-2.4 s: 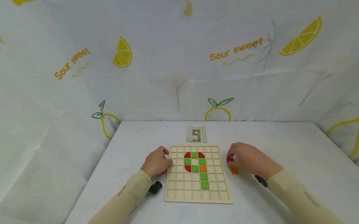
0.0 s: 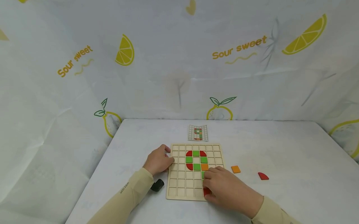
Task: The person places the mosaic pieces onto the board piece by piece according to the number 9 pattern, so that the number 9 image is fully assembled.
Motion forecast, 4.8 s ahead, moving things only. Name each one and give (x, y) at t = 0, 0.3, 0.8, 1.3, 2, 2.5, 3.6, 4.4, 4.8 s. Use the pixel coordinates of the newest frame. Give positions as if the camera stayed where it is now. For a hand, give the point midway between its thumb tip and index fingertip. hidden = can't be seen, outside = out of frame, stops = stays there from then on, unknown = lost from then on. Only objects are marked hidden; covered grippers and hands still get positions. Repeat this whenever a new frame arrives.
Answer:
orange square mosaic piece: (236, 169) (236, 169) (236, 169) (236, 169) (236, 169) (236, 169) (236, 168) (234, 167) (221, 167)
right hand: (212, 195) (211, 196) (211, 195) (211, 195) (210, 196) (211, 195) (242, 172) (241, 171) (229, 172)

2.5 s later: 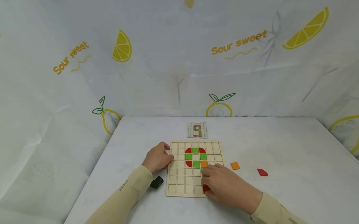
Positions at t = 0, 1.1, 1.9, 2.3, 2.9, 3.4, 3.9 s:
orange square mosaic piece: (235, 166) (235, 165) (233, 164) (221, 165) (203, 178) (199, 184) (198, 189)
right hand: (211, 192) (241, 169) (240, 168) (229, 169) (211, 181) (206, 188) (206, 192)

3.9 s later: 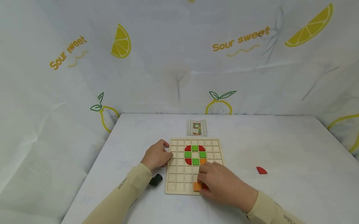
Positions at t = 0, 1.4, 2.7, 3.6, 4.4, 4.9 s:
red quarter-circle mosaic piece: (261, 170) (261, 170) (256, 166) (242, 163) (197, 172) (191, 182)
right hand: (206, 190) (207, 189) (264, 175) (250, 168) (205, 177) (199, 186)

